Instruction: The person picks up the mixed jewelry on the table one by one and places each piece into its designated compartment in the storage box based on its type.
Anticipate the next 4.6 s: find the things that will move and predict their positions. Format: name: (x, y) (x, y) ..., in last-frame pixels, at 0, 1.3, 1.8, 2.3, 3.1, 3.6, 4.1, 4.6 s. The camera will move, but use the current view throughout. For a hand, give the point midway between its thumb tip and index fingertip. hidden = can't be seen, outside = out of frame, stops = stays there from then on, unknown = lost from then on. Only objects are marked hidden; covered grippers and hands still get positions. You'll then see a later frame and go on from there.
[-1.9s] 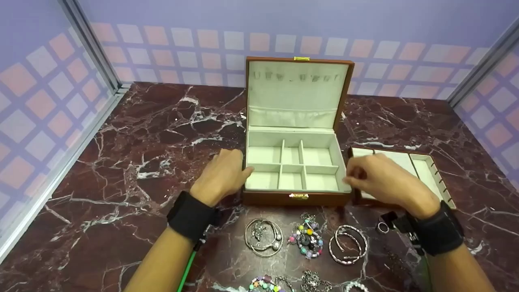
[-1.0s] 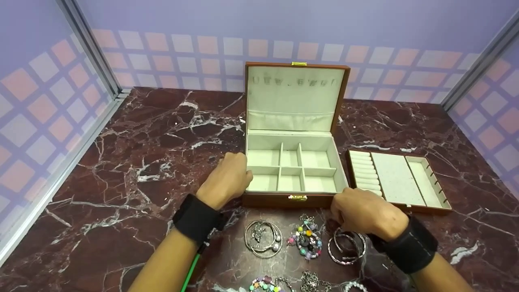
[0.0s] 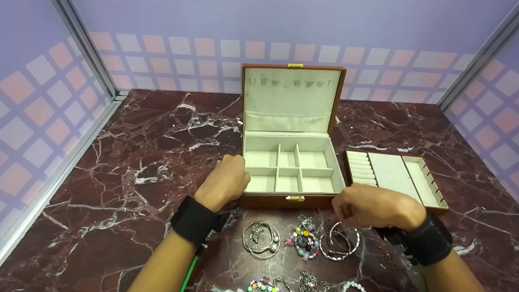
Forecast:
thin twisted silver bangle: (344, 238) (354, 217) (356, 210) (351, 211) (342, 214) (341, 175) (326, 149) (313, 154)
thin twisted silver bangle: (335, 245) (349, 236) (356, 228) (362, 234) (335, 233) (343, 248) stops
right hand: (344, 221) (350, 203) (356, 199) (342, 208) (333, 197) (337, 159) (327, 135) (311, 140)

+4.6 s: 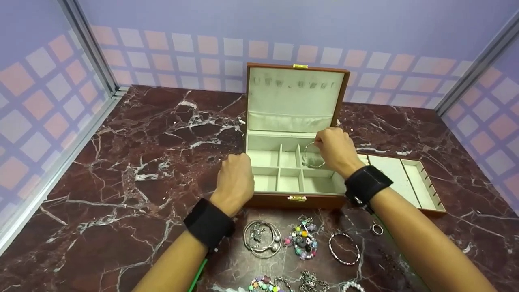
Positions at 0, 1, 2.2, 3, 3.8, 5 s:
thin twisted silver bangle: (344, 248) (344, 248) (344, 248) (343, 248) (338, 244) (318, 160)
right hand: (313, 141) (321, 151) (328, 195) (336, 248) (331, 243) (312, 159)

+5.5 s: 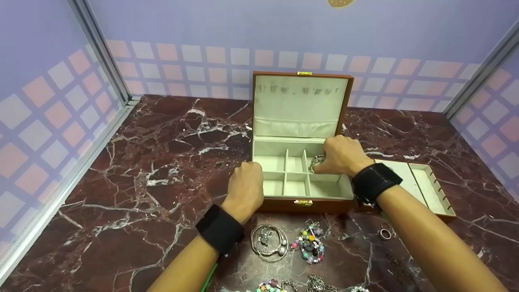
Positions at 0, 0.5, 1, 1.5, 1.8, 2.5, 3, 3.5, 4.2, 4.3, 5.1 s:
small dark jewelry piece: (307, 245) (307, 245) (307, 245) (307, 245) (307, 245) (311, 244) (312, 243) (309, 239) (301, 174) (300, 165) (293, 165)
right hand: (321, 161) (319, 162) (320, 162) (318, 173) (311, 217) (315, 239) (312, 239) (305, 235) (300, 172) (299, 162) (293, 159)

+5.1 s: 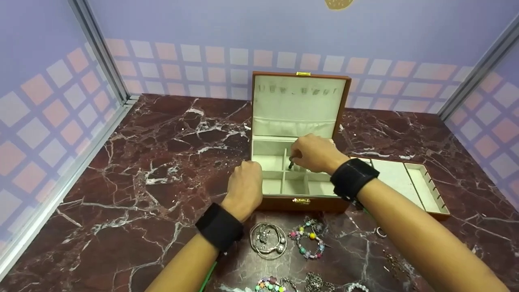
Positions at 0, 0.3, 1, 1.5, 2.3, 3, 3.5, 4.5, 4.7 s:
colorful bead bracelet: (309, 241) (309, 241) (309, 241) (309, 241) (309, 241) (307, 242) (304, 234) (303, 157) (299, 149)
right hand: (291, 158) (291, 157) (290, 161) (293, 161) (302, 206) (303, 227) (300, 223) (305, 145) (302, 137)

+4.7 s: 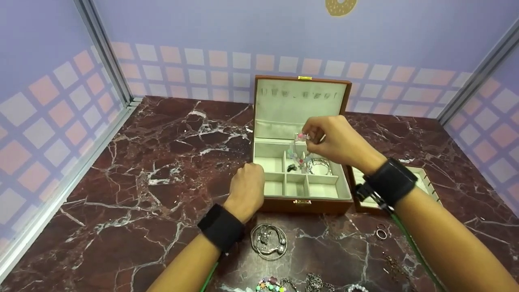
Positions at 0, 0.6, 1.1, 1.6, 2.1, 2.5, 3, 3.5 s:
colorful bead bracelet: (300, 152) (297, 153) (296, 164) stops
right hand: (303, 140) (298, 142) (295, 152) (295, 161) (295, 161) (292, 184) (284, 244) (283, 252)

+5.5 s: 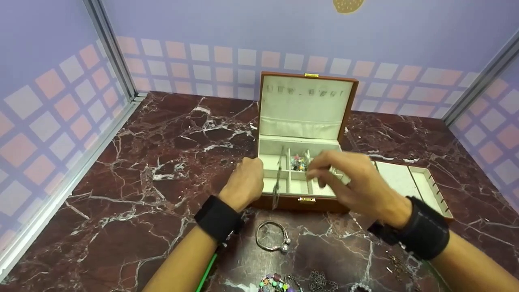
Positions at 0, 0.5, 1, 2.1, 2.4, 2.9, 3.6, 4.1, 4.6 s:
silver charm chain bracelet: (278, 176) (274, 144) (270, 140) (270, 162) (266, 160) (267, 161) (271, 162) stops
right hand: (309, 172) (297, 137) (282, 130) (273, 159) (272, 165) (274, 165) (276, 216) (265, 235) (265, 234)

